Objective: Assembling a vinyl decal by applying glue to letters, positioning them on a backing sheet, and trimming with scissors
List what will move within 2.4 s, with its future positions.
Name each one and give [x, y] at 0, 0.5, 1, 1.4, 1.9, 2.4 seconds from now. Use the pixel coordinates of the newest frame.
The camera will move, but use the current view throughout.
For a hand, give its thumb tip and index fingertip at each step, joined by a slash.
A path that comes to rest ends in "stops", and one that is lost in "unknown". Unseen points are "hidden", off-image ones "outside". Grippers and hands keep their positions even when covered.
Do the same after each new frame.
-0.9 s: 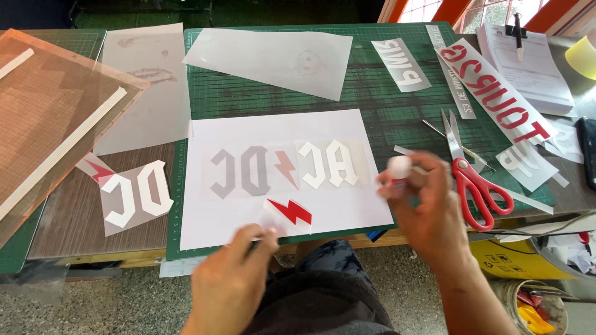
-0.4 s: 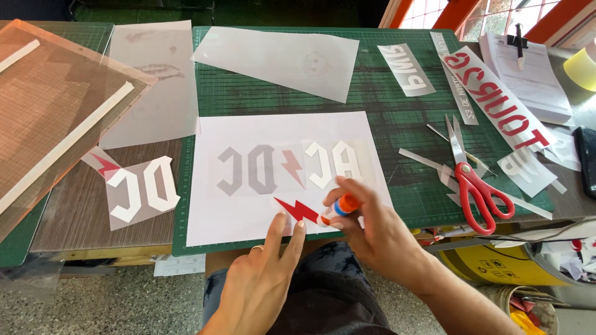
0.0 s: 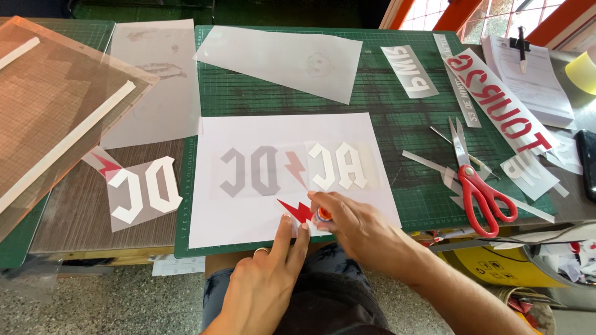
glue stick: [322, 217] [316, 214] [310, 201] [279, 196] [307, 207] [323, 219]
left hand: [279, 261]/[301, 225] [275, 263]/[303, 227] [278, 262]/[301, 227] [279, 264]/[301, 229] [277, 263]/[300, 227] [270, 269]/[303, 227]
right hand: [330, 225]/[314, 200] [323, 219]/[305, 194] [311, 210]/[296, 181] [286, 209]/[267, 186] [313, 213]/[292, 189] [327, 227]/[309, 202]

